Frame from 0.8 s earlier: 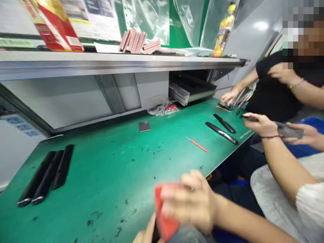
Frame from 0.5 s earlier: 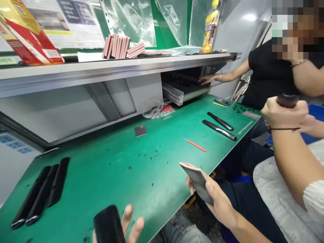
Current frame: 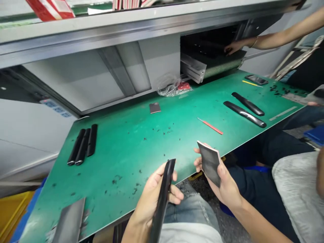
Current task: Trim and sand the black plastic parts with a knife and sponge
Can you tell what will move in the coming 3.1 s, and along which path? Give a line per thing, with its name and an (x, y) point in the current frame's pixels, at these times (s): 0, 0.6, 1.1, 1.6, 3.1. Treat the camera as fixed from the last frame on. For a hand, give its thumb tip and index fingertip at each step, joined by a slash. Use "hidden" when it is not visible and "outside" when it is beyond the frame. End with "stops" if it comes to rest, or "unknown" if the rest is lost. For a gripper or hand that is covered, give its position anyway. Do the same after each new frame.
red and grey sanding sponge: (210, 163) (174, 144) (166, 160) hidden hidden
long black plastic part: (162, 202) (156, 222) (152, 212) (149, 204) (151, 192)
left hand: (174, 176)/(175, 167) (163, 192)/(173, 182) unknown
right hand: (218, 165)/(203, 149) (181, 166)/(168, 155) (151, 219)/(130, 222) unknown

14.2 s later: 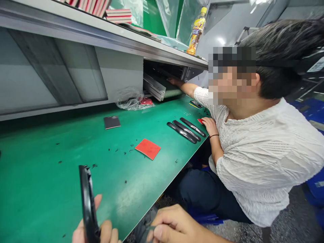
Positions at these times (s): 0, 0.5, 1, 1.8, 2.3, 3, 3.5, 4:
red-handled knife: (150, 229) (146, 237) outside (147, 225) (145, 229) (141, 231) (139, 242) outside
long black plastic part: hidden hidden hidden (110, 213) (107, 211) (102, 207) (106, 214) hidden
right hand: (154, 234)/outside (148, 238)/outside outside outside outside outside outside outside

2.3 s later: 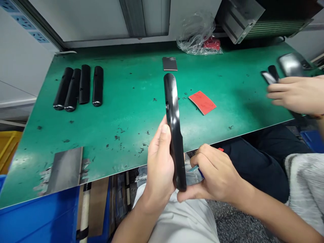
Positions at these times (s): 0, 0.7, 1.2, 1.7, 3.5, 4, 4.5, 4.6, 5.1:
red-handled knife: (204, 163) (201, 163) (199, 168) (206, 182) (286, 1) outside outside outside outside
left hand: (166, 121)/(173, 113) (166, 123)/(168, 111) (165, 124)/(166, 114) unknown
right hand: (174, 193)/(192, 169) (176, 200)/(192, 169) (180, 203)/(192, 172) (185, 195)/(185, 178) (273, 1)/(274, 7) unknown

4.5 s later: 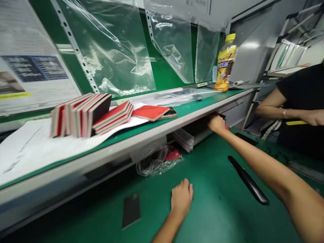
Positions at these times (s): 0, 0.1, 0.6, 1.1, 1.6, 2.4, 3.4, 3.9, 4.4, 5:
right hand: (203, 118)/(207, 116) (215, 126)/(217, 125) unknown

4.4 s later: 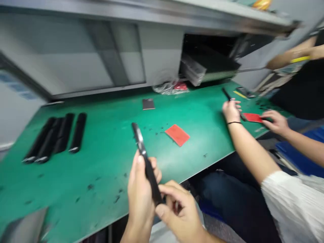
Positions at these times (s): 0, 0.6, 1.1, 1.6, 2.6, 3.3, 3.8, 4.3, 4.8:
red-handled knife: (210, 227) (167, 222) (171, 236) (172, 210) (174, 197) (176, 198) (176, 208) (179, 231) (184, 220)
long black plastic part: (147, 165) (143, 167) (128, 167) (113, 168) (146, 176) (144, 173) (143, 173) (140, 188) (146, 204)
left hand: (142, 153)/(146, 147) (132, 160)/(142, 148) (116, 171)/(119, 153) (106, 189)/(105, 165) (139, 165)/(149, 159) (138, 165)/(149, 159) (136, 164)/(145, 159) (147, 215)/(159, 204) (157, 225)/(164, 214)
right hand: (155, 212)/(152, 192) (149, 231)/(147, 207) (158, 221)/(147, 217) (156, 206)/(154, 217) outside/(165, 214) (144, 238)/(167, 213) outside/(170, 223) outside/(160, 239) outside/(164, 232)

